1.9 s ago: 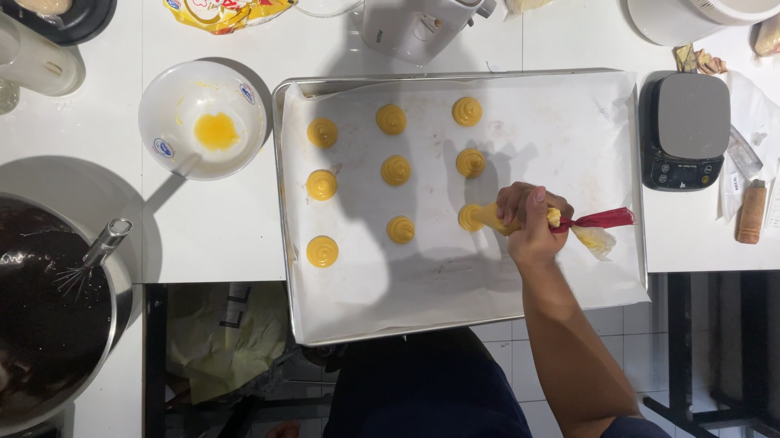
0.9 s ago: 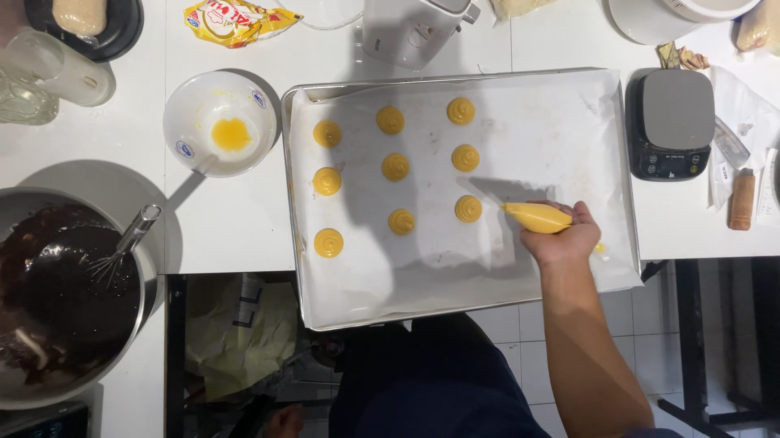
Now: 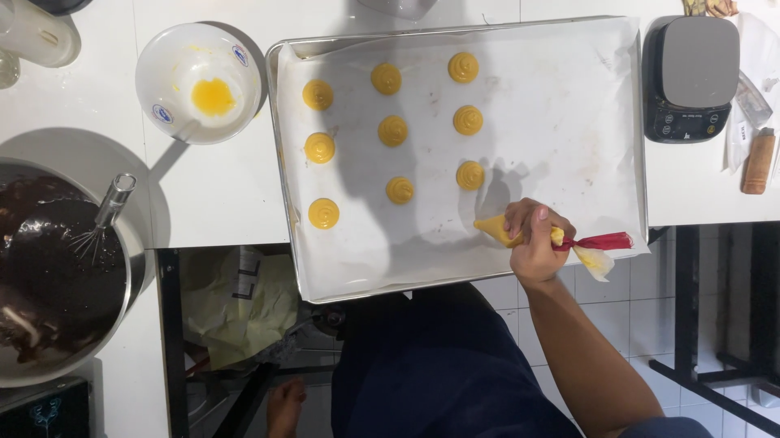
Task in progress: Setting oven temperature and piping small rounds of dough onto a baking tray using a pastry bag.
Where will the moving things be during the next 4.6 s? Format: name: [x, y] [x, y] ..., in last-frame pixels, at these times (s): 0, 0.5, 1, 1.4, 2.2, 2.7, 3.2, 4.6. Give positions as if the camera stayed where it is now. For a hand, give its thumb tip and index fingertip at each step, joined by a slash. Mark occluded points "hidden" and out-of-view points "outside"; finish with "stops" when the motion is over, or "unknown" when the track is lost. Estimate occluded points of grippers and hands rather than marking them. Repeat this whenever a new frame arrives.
pastry bag of yellow dough: [506, 230] [499, 238] [497, 236] [499, 235] [499, 240] [504, 240] [538, 232] [414, 267]
right hand: [542, 208]/[525, 238] [525, 215]/[510, 243] [522, 213]/[510, 244] [524, 213]/[518, 243] [516, 217]/[512, 247] [526, 216]/[522, 248] [580, 209]/[576, 237] [414, 239]/[428, 267]

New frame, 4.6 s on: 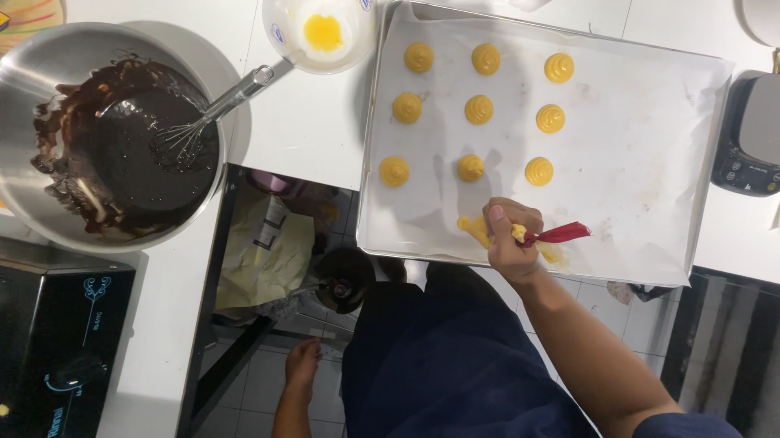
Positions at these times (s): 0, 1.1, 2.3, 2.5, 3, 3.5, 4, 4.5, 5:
pastry bag of yellow dough: [486, 232] [483, 231] [489, 229] [513, 221] [647, 225] [643, 229] [737, 273] outside outside
left hand: [315, 341]/[317, 338] [317, 344]/[319, 343] [320, 341]/[322, 341] [319, 341]/[318, 342] [304, 330]/[308, 336] [319, 306]/[320, 307] [658, 368]/[626, 270] outside outside
right hand: [495, 205]/[499, 236] [484, 205]/[487, 230] [495, 201]/[499, 233] [558, 183]/[549, 223] [717, 214]/[712, 230] [700, 211]/[707, 197] outside outside/[766, 379] outside

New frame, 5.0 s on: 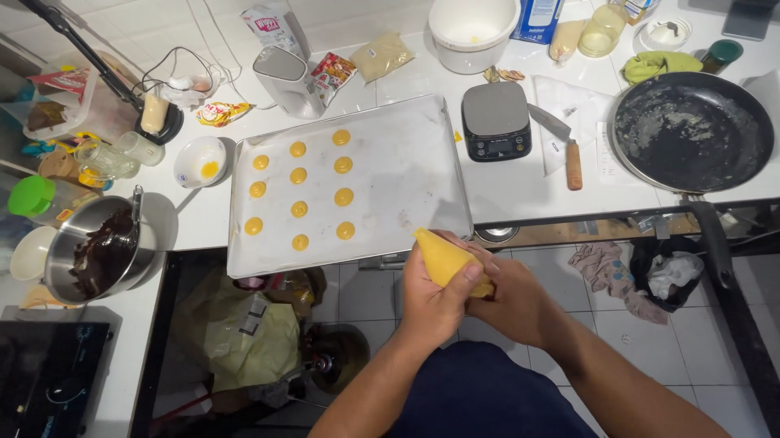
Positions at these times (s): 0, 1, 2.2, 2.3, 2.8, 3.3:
pastry bag of yellow dough: [451, 263] [435, 259] [490, 260] [492, 259] [495, 265] [504, 272]
left hand: [487, 261]/[469, 242] [458, 256]/[448, 247] [532, 271]/[507, 247] [535, 272]/[508, 249] [543, 277]/[513, 245] [545, 284]/[518, 256]
right hand: [437, 298]/[444, 245] [472, 301]/[488, 326] [494, 296]/[483, 308] [494, 296]/[483, 306] [483, 302]/[480, 279] [498, 304]/[484, 294]

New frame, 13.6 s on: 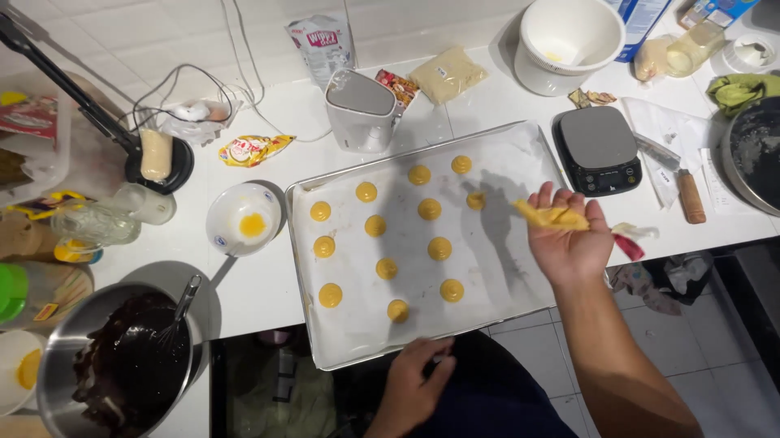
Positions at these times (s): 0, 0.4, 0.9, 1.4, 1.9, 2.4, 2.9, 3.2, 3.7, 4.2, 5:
pastry bag of yellow dough: [556, 218] [536, 302] [753, 370] outside outside outside outside outside outside outside outside
left hand: [449, 362]/[449, 344] [566, 323]/[558, 292] outside outside outside outside outside outside outside outside outside
right hand: [587, 205]/[575, 199] [581, 293]/[544, 264] outside/[760, 379] outside outside outside outside outside outside outside outside

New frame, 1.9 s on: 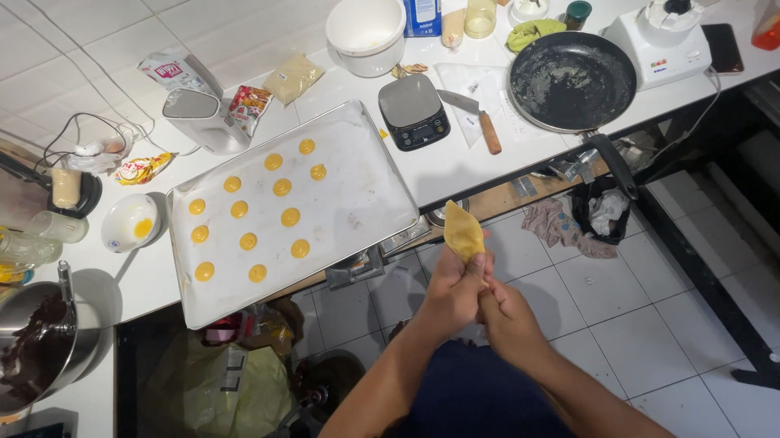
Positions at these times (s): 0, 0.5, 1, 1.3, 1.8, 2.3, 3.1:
pastry bag of yellow dough: [463, 234] [451, 216] [453, 230] [458, 243] [454, 249] [470, 260] [467, 264]
left hand: [481, 253]/[487, 233] [473, 240]/[477, 213] [468, 244]/[465, 209] [473, 262]/[461, 220] [467, 270]/[464, 236] [484, 283]/[476, 244] [484, 290]/[474, 253]
right hand: [481, 284]/[476, 308] [460, 269]/[444, 243] [458, 284]/[439, 263] [464, 278]/[459, 266] [460, 280]/[449, 247] [482, 282]/[472, 254] [486, 289]/[462, 253]

